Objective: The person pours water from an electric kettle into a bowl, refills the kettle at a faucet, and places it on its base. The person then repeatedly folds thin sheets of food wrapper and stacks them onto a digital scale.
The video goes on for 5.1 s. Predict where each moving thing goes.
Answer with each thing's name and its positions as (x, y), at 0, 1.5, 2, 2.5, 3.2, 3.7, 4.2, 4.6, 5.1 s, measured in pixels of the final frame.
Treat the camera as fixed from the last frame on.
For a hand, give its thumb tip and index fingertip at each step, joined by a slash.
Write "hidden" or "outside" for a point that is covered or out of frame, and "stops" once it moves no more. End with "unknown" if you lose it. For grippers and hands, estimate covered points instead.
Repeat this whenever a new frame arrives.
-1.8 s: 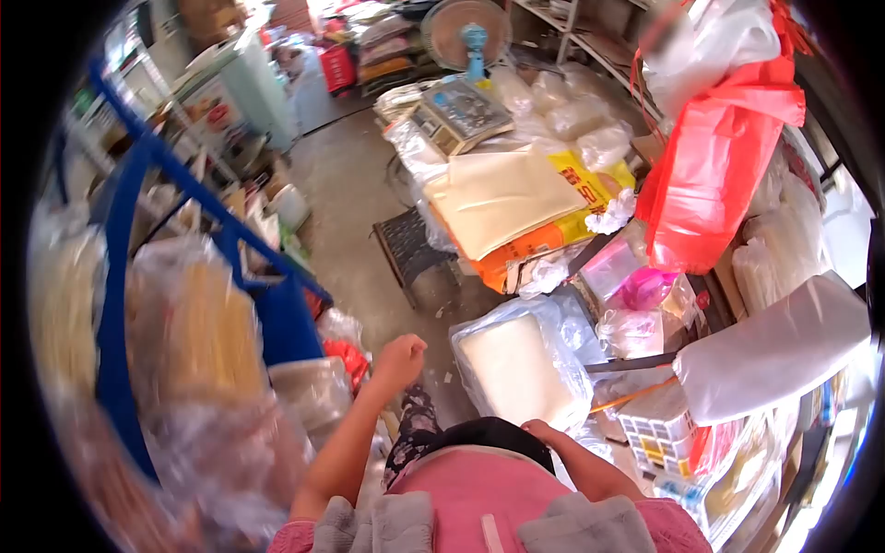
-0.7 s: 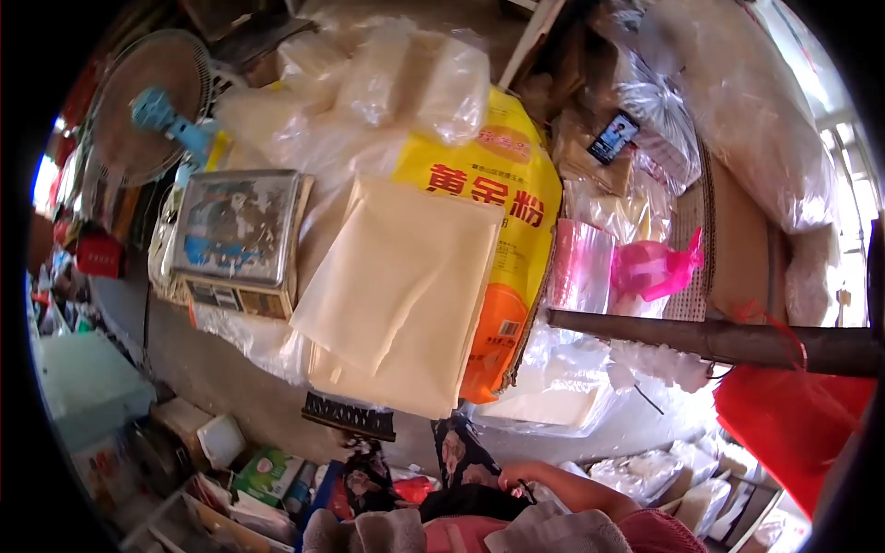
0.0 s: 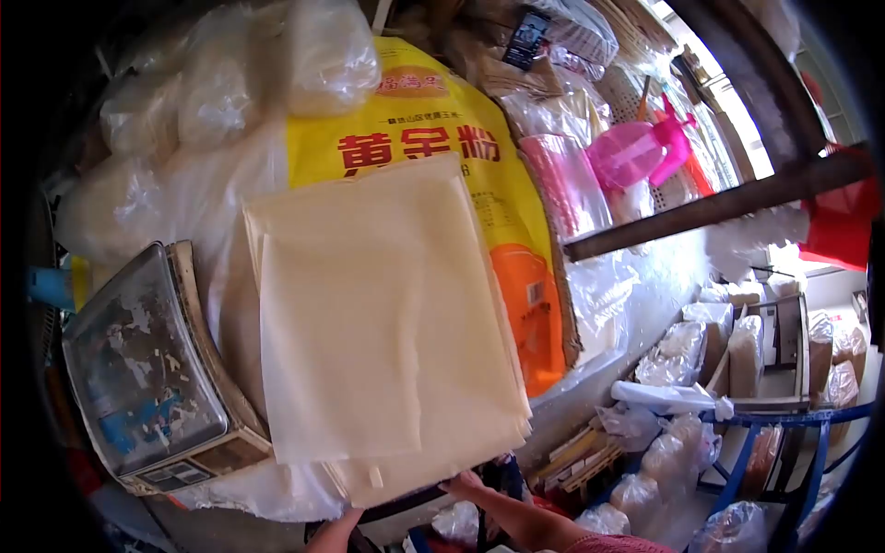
thin cream food wrapper sheet: (346, 329) (346, 329) (346, 329) (346, 329) (331, 342) (365, 368) (372, 353) (374, 352) (380, 370)

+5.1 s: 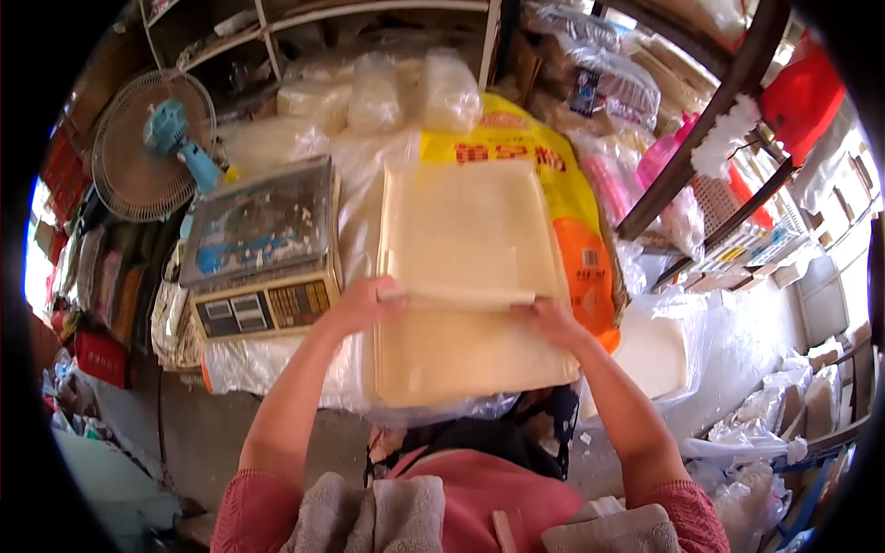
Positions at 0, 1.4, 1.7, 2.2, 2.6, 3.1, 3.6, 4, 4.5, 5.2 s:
thin cream food wrapper sheet: (454, 283) (420, 263) (262, 207) (247, 228) stops
thin cream food wrapper sheet: hidden (478, 271) (478, 271) (464, 280) (468, 263) (516, 183) (519, 217) (510, 212) (473, 255) (481, 293)
left hand: (401, 309)/(403, 294) (414, 306)/(397, 283) (257, 232)/(237, 204) (394, 378)/(405, 370) (447, 375)/(446, 335) (468, 308)/(458, 267) (443, 316)/(439, 280) (431, 302)/(399, 258) (396, 331)/(409, 318) (449, 345)/(444, 301)
right hand: (513, 312)/(511, 299) (460, 332)/(461, 314) (432, 371)/(427, 364) (463, 328)/(464, 332) (480, 320)/(482, 306) (548, 215)/(532, 197) (586, 260)/(571, 238) (584, 342)/(548, 310) (574, 372)/(568, 359) (556, 302)/(568, 274)

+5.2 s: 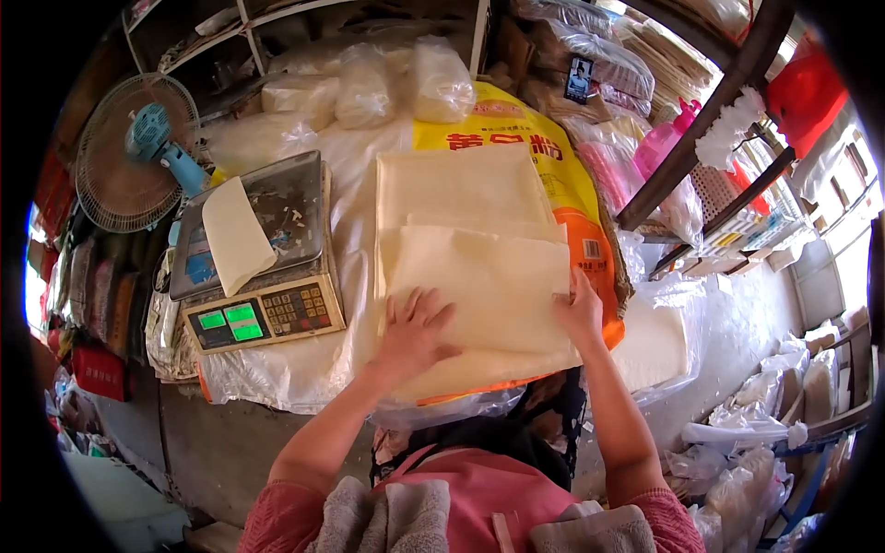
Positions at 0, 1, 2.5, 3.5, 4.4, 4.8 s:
thin cream food wrapper sheet: (481, 288) (459, 295) (483, 262) (288, 185) (234, 230) (234, 230)
thin cream food wrapper sheet: (456, 189) (456, 189) (456, 189) (456, 189) (456, 189) (467, 271)
left hand: (452, 345)/(446, 300) (397, 325)/(374, 285) (453, 267)/(428, 235) (286, 224)/(257, 187) (375, 380)/(385, 375) (418, 390)/(429, 363)
right hand: (560, 297)/(572, 267) (517, 360)/(494, 342) (524, 262)/(546, 256) (477, 345)/(476, 313) (423, 383)/(423, 379) (436, 348)/(437, 336)

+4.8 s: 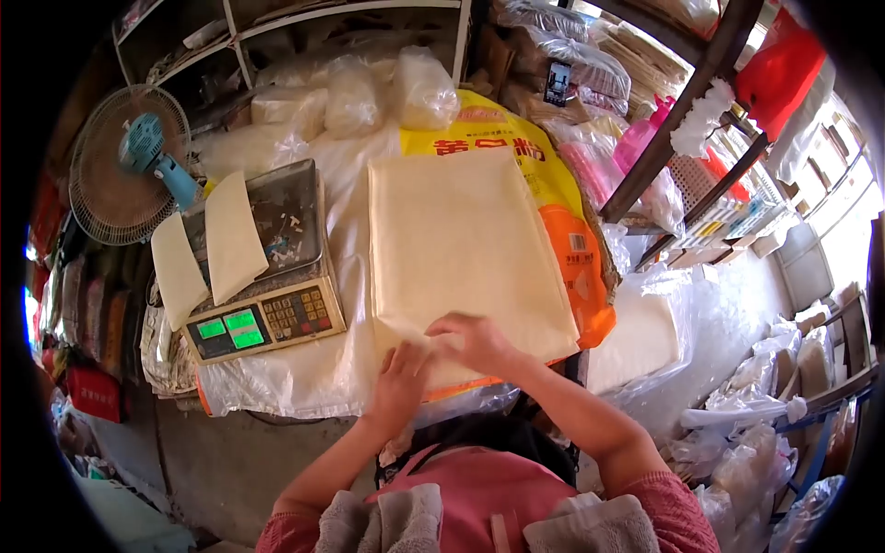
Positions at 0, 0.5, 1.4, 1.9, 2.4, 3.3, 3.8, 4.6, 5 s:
thin cream food wrapper sheet: (467, 260) (466, 222) (494, 134) (639, 41) (472, 267) (469, 272) (478, 272) (460, 284) (461, 282)
left hand: (421, 386)/(431, 358) (425, 361)/(436, 333) (447, 307)/(433, 269) (444, 307)/(427, 267) (403, 325)/(414, 316) (443, 338)/(429, 298) (390, 313)/(398, 299) (417, 323)/(395, 286) (420, 332)/(413, 295)
right hand: (439, 340)/(438, 329) (470, 274)/(471, 266) (536, 92)/(541, 92) (725, 28)/(736, 26) (560, 343)/(543, 327) (544, 282)/(556, 245) (464, 314)/(452, 281) (515, 306)/(523, 304) (507, 334)/(503, 281)

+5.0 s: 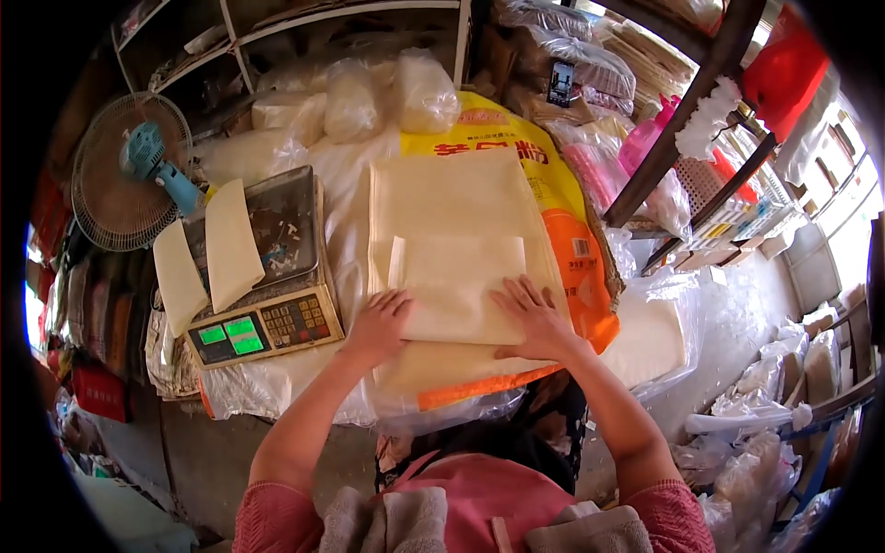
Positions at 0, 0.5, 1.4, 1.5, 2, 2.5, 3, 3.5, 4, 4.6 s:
thin cream food wrapper sheet: (459, 290) (468, 279) (399, 259) (290, 218) (237, 239) (256, 235) stops
thin cream food wrapper sheet: (454, 200) (454, 200) (454, 200) (454, 200) (454, 200) (454, 200) (454, 200) (458, 261) (476, 218) (488, 264)
left hand: (418, 341)/(411, 303) (422, 279)/(407, 253) (362, 310)/(334, 268) (265, 273)/(229, 232) (213, 254)/(200, 233) (243, 261)/(221, 225) (377, 366)/(357, 333) (422, 370)/(424, 346) (444, 282)/(416, 243) (417, 300)/(409, 270)
right hand: (505, 344)/(501, 289) (517, 277)/(532, 274) (421, 298)/(422, 267) (393, 298)/(394, 261) (471, 322)/(468, 302) (449, 369)/(440, 362) (408, 379)/(412, 377) (449, 342)/(440, 315) (490, 222)/(498, 220) (499, 355)/(480, 333)

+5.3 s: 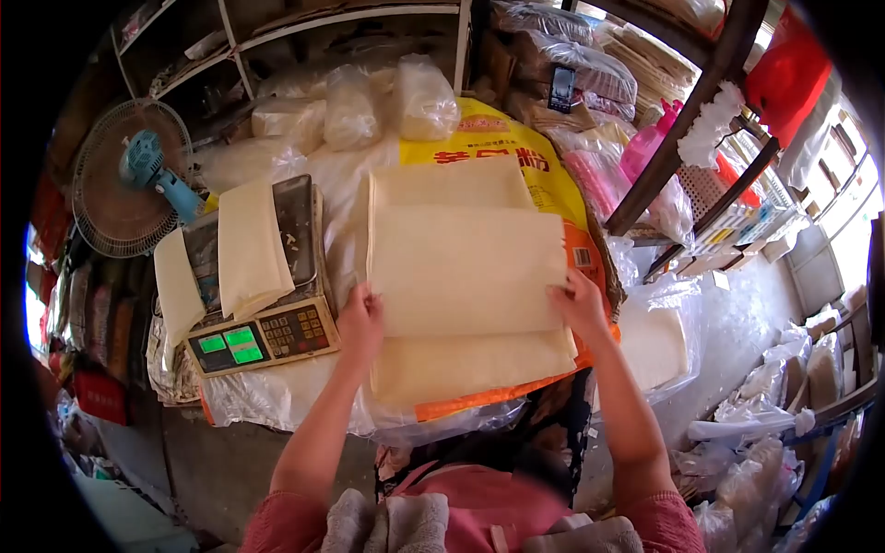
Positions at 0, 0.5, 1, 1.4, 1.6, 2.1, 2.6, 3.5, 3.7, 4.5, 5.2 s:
thin cream food wrapper sheet: (467, 271) (459, 278) (456, 274) (456, 294) (456, 289) (459, 294) (459, 288) (252, 241) (254, 243) (246, 252) (246, 252)
left hand: (386, 302)/(374, 290) (437, 335)/(425, 299) (380, 303)/(349, 277) (407, 338)/(395, 312) (428, 340)/(413, 296) (404, 298)/(392, 293) (437, 291)/(417, 258) (234, 273)/(219, 246) (231, 273)/(211, 246) outside outside
right hand: (550, 294)/(552, 276) (505, 304)/(509, 272) (471, 319)/(444, 295) (517, 325)/(521, 318) (506, 316)/(521, 288) (520, 305)/(528, 299) (494, 289)/(496, 260) (470, 362)/(472, 333) (457, 356)/(455, 321) outside (459, 444)/(456, 439)

